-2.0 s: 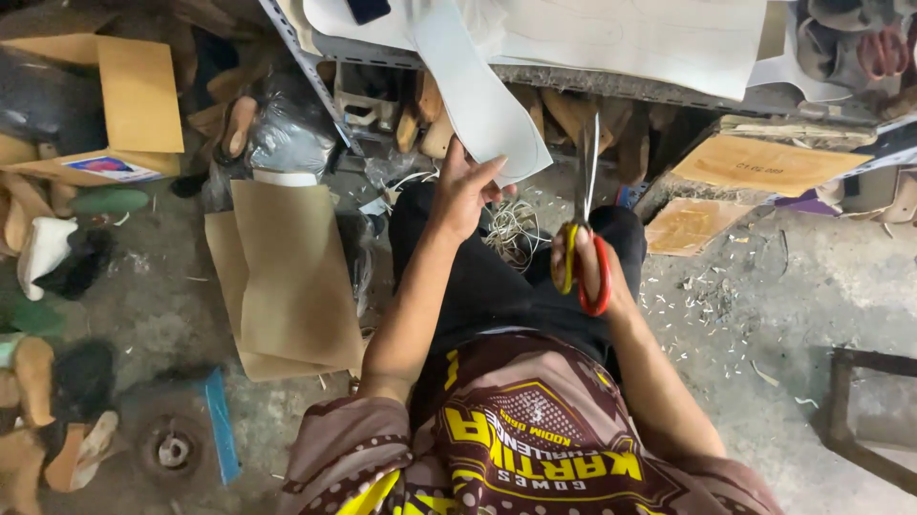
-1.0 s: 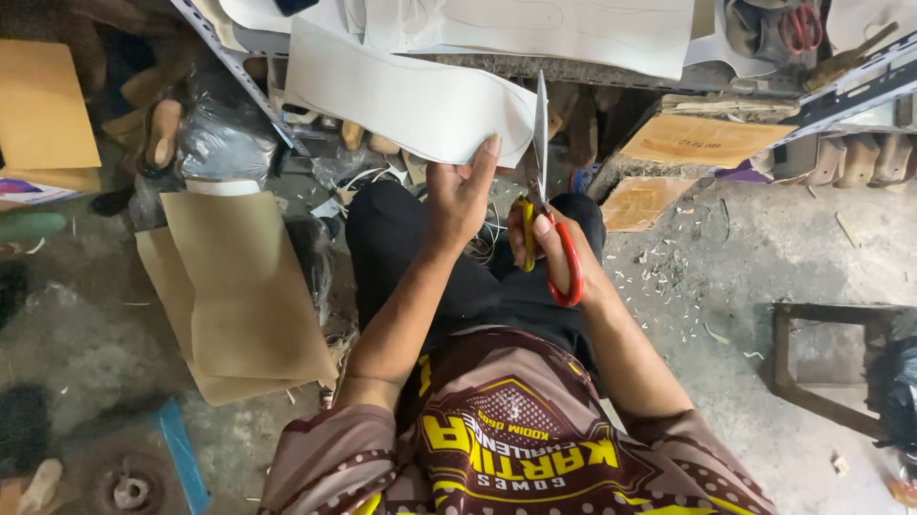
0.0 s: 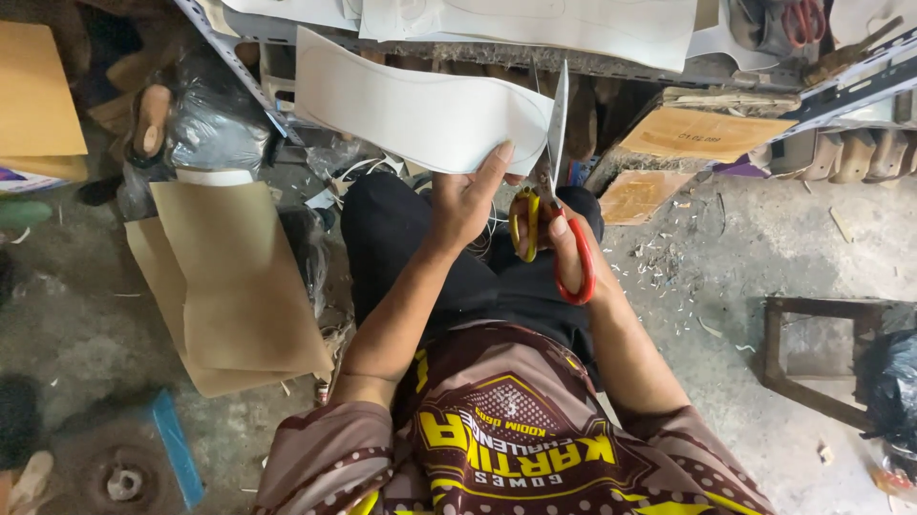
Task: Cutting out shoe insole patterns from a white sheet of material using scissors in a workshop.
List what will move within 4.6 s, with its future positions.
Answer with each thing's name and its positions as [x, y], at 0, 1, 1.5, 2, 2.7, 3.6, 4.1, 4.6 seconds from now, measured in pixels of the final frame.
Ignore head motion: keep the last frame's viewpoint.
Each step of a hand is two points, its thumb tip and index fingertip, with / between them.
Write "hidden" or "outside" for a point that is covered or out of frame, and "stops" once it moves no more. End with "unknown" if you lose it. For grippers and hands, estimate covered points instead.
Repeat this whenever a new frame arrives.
white insole pattern piece: [423, 112] [427, 90] [429, 89] [436, 87] [449, 92] [473, 88] [493, 101] [491, 103]
large scissors with red and yellow handles: [550, 197] [553, 208] [553, 215] [551, 222] [553, 221] [547, 226] [554, 221] [553, 223]
left hand: [509, 149]/[512, 129] [499, 148]/[507, 146] [494, 152]/[501, 153] [485, 154]/[493, 153] [496, 171]/[498, 168] [476, 113]/[486, 119] [500, 133]/[506, 132] [497, 134]/[500, 142]
right hand: [559, 217]/[514, 211] [560, 224]/[526, 241] [557, 230]/[528, 247] [555, 233]/[532, 257] [559, 237]/[531, 252] [550, 241]/[526, 255] [562, 241]/[524, 244] [559, 235]/[529, 251]

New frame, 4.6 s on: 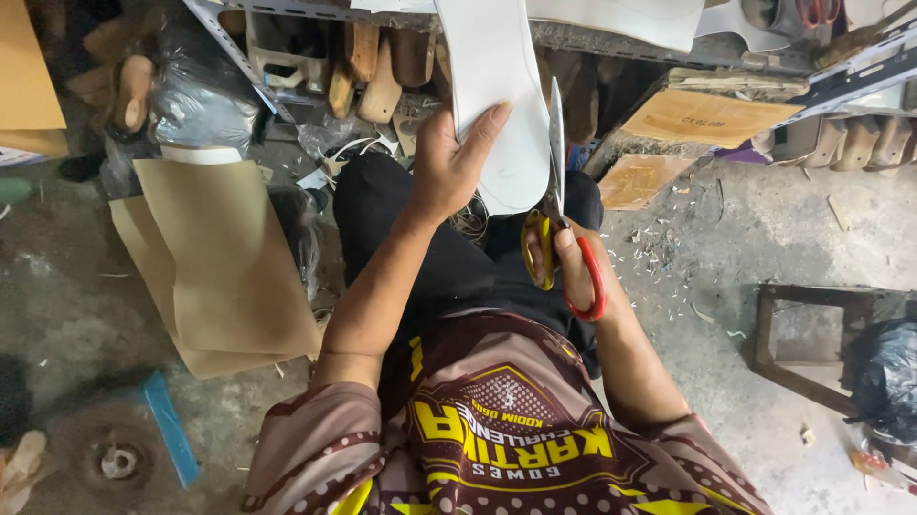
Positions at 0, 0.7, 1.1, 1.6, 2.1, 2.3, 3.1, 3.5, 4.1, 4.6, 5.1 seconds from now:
white insole pattern piece: [496, 83] [483, 72] [495, 84] [506, 91] [501, 94] [491, 90] [504, 101] [512, 108] [506, 109] [505, 112] [514, 129]
left hand: [502, 116]/[503, 125] [488, 102]/[492, 102] [499, 119]/[495, 133] [509, 127]/[514, 127] [503, 128]/[508, 130] [487, 111]/[487, 80] [500, 109]/[503, 105] [509, 124]/[507, 123] [504, 120]/[504, 120] [504, 121]/[507, 112] [518, 128]/[516, 141]
right hand: [562, 225]/[530, 240] [562, 235]/[528, 246] [568, 228]/[532, 241] [570, 226]/[531, 236] [565, 228]/[535, 244] [557, 231]/[533, 249] [557, 233]/[531, 251] [564, 236]/[534, 248] [559, 237]/[535, 253] [554, 237]/[531, 255] [562, 232]/[538, 262]

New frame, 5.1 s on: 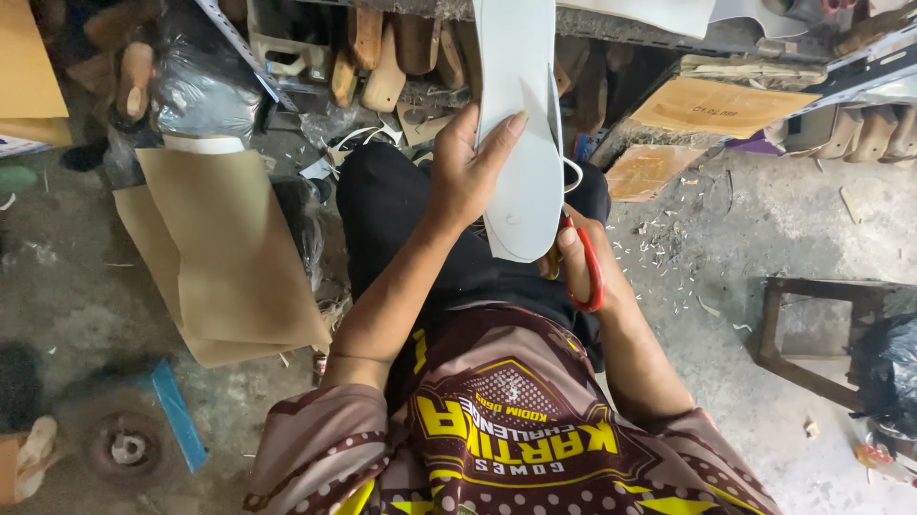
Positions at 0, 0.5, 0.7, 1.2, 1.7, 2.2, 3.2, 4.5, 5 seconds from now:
white insole pattern piece: [520, 119] [518, 129] [518, 132] [524, 142] [514, 131] [523, 138] [520, 143] [530, 161] [529, 190]
large scissors with red and yellow handles: [566, 213] [577, 233] [580, 241] [586, 247] [584, 246] [592, 263] [592, 271] [593, 293] [567, 217]
left hand: [525, 117]/[522, 131] [503, 93]/[507, 97] [515, 93]/[510, 106] [518, 104]/[517, 108] [504, 88]/[500, 102] [515, 101]/[509, 107] [509, 103]/[508, 99] [522, 118]/[517, 129] [517, 113]/[518, 104]
right hand: [568, 226]/[543, 255] [560, 219]/[543, 258] [555, 235]/[540, 259] [558, 238]/[546, 249] [554, 237]/[538, 268] [551, 236]/[536, 256] [546, 229]/[535, 244] [538, 216]/[531, 226] [538, 220]/[534, 222]

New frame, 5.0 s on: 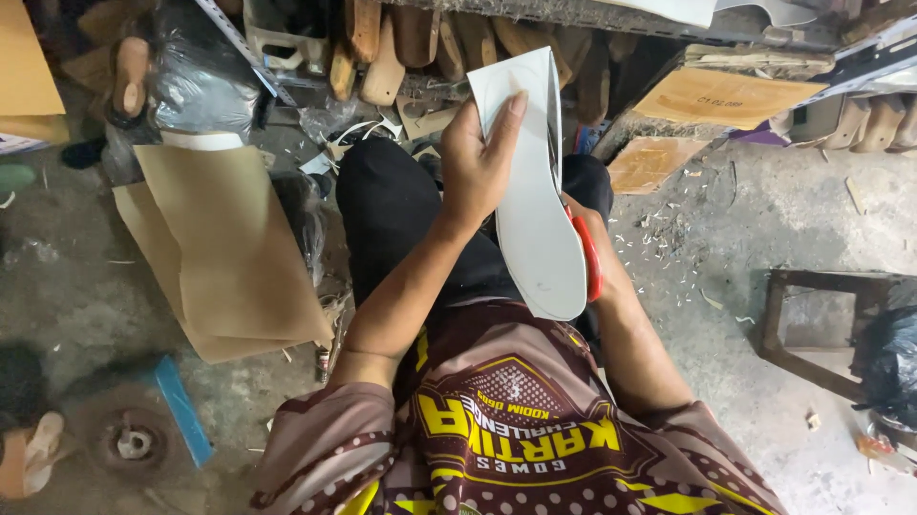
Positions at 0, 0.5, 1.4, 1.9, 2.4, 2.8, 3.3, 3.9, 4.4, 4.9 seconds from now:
white insole pattern piece: [532, 187] [534, 188] [516, 200] [499, 197] [484, 202] [463, 204] [471, 117] [475, 124] [474, 130] [466, 127]
large scissors with red and yellow handles: [570, 215] [573, 217] [567, 193] [572, 195] [579, 201] [587, 211] [598, 169] [579, 175] stops
left hand: [520, 110]/[521, 101] [524, 114]/[523, 111] [544, 125]/[516, 160] [530, 126]/[500, 161] [531, 136]/[500, 170] [516, 144]/[476, 172] [427, 121]/[421, 135] [565, 112]/[565, 98] [560, 122]/[556, 86] [549, 119]/[561, 98]
right hand: [541, 218]/[536, 220] [548, 220]/[539, 235] [569, 216]/[541, 229] [575, 221]/[553, 241] [581, 224]/[572, 254] [593, 234]/[582, 256] [606, 189]/[555, 227] [583, 200]/[532, 202] [594, 208]/[529, 198] [593, 205]/[539, 201]

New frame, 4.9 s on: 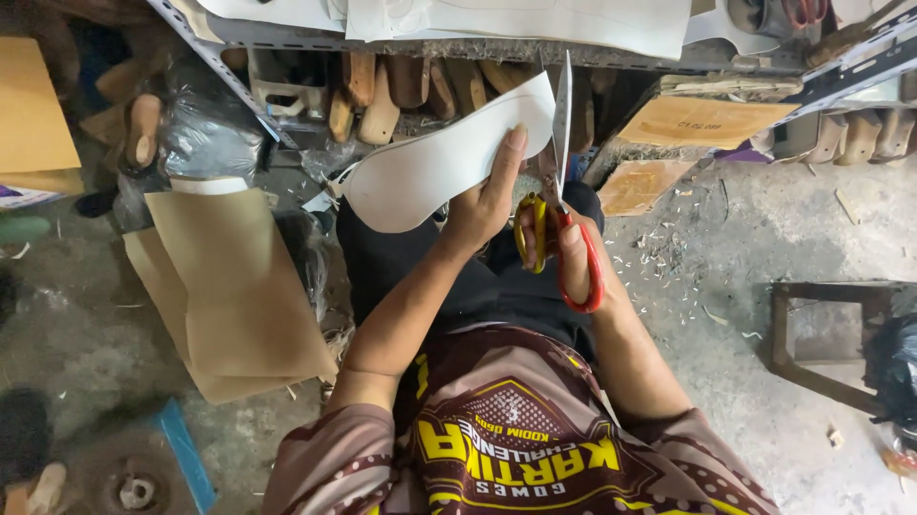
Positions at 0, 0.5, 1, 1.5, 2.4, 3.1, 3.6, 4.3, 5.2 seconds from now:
white insole pattern piece: [447, 157] [430, 146] [432, 144] [458, 96] [435, 84] [436, 82] [436, 81] [458, 76] [475, 95]
large scissors with red and yellow handles: [559, 199] [558, 206] [560, 206] [557, 216] [557, 212] [550, 221] stops
left hand: [523, 146]/[534, 125] [513, 140]/[524, 153] [508, 157]/[525, 147] [498, 126]/[500, 160] [503, 128]/[494, 166] [494, 137]/[484, 160] [486, 140]/[470, 164] [469, 102]/[471, 104] [493, 127]/[484, 144]
right hand: [571, 222]/[523, 222] [570, 227]/[526, 239] [574, 235]/[529, 232] [570, 243]/[527, 243] [571, 239]/[530, 244] [566, 244]/[530, 254] [555, 242]/[540, 266] [551, 241]/[532, 263] [546, 237]/[532, 261]

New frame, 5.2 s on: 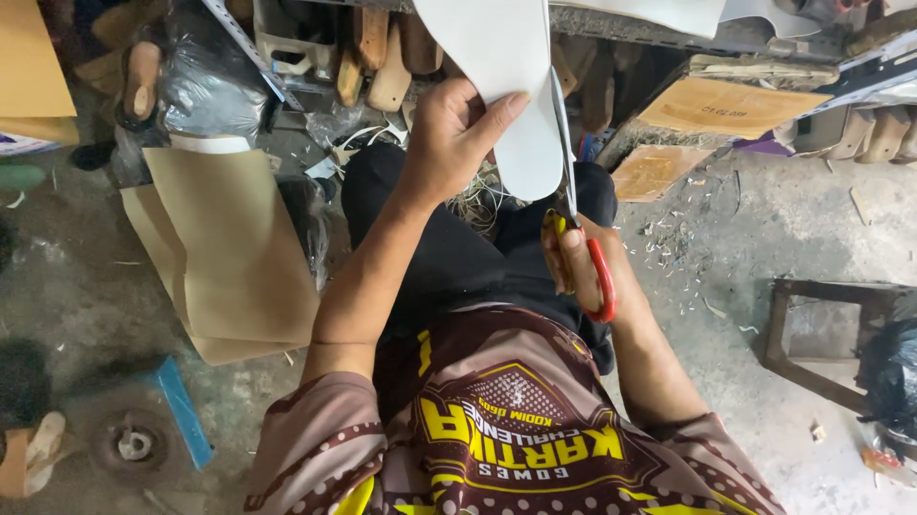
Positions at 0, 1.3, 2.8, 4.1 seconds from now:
white insole pattern piece: [504, 69] [514, 94] [518, 121] [527, 141]
left hand: [521, 106]/[509, 124] [515, 103]/[519, 110] [532, 127]/[524, 169] [530, 100]/[529, 94]

